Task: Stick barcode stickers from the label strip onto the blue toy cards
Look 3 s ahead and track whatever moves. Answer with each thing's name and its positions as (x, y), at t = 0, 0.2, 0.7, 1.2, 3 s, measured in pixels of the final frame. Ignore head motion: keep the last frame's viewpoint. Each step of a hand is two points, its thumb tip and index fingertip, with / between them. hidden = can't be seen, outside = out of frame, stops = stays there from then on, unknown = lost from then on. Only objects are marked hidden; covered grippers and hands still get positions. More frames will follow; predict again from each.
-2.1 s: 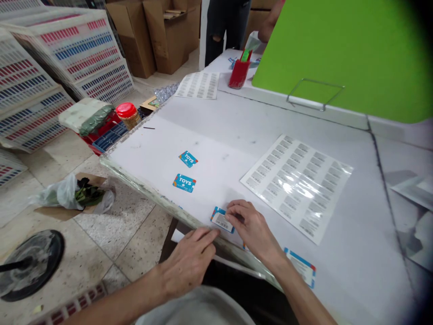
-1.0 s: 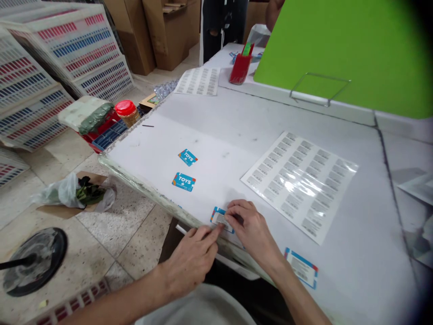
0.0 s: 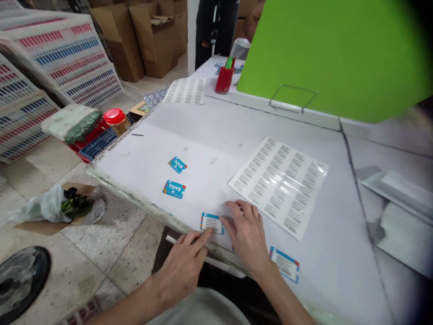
blue toy card: (212, 224) (213, 223) (212, 222) (247, 242) hidden
white barcode label strip: (208, 260) (208, 259) (206, 259) (208, 275) (194, 265)
barcode sticker: (212, 226) (213, 225) (212, 223) (245, 245) hidden
left hand: (195, 258)/(204, 257) (195, 255)/(203, 259) (196, 253)/(204, 259) (197, 267)/(207, 274) (179, 255)/(193, 256)
right hand: (224, 217)/(227, 204) (226, 215)/(224, 208) (219, 223)/(217, 217) (256, 246)/(246, 232) (222, 221)/(224, 229)

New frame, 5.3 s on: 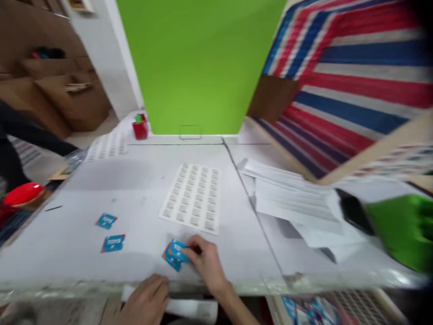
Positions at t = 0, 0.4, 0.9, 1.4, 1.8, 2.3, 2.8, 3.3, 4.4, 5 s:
blue toy card: (179, 250) (203, 257) (196, 261) (196, 264) stops
blue toy card: (172, 259) (173, 259) (163, 258) stops
white barcode label strip: (173, 306) (174, 300) (170, 305) (162, 303) (161, 300) (157, 300) (162, 302) (163, 306) (168, 316) (170, 308)
barcode sticker: hidden hidden hidden hidden (186, 313) (179, 305) (185, 304) (184, 308) (192, 319) (191, 308)
left hand: (159, 301)/(172, 295) (161, 298)/(172, 291) (158, 303)/(168, 298) (154, 290)/(153, 305) (166, 287)/(165, 304) (164, 285)/(163, 302) (165, 286)/(166, 302) (164, 293)/(161, 309) (172, 296)/(170, 318) (172, 292)/(172, 308)
right hand: (181, 245)/(182, 250) (205, 251)/(203, 254) (204, 262)/(206, 249) (188, 290)/(189, 300) (182, 285)/(180, 295) (184, 295)/(175, 290) (193, 297)/(185, 293) (193, 303)/(184, 289) (200, 317)/(190, 310) (206, 310)/(201, 312)

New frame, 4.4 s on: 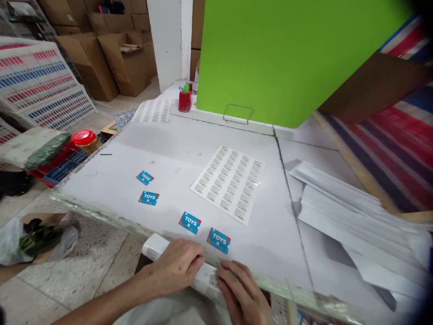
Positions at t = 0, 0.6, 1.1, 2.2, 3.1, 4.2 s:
barcode sticker: (215, 281) (216, 272) (221, 242) stops
left hand: (200, 256)/(196, 271) (198, 252)/(197, 265) (201, 270)/(203, 278) (200, 267)/(202, 273) (198, 269)/(204, 266) (198, 266)/(205, 269)
right hand: (223, 283)/(215, 273) (233, 280)/(226, 279) (231, 238)/(228, 242) (228, 235)/(224, 239) (228, 235)/(225, 236) (220, 230)/(226, 221)

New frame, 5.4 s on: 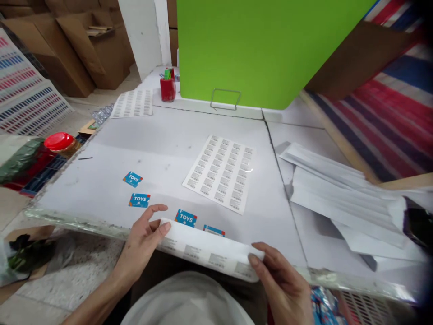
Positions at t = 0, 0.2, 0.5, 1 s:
left hand: (171, 225)/(168, 213) (170, 232)/(170, 224) (169, 226)/(169, 219) (164, 239)/(167, 229)
right hand: (253, 259)/(255, 246) (257, 249)/(260, 239) (253, 257)/(252, 250) (250, 259)/(249, 248)

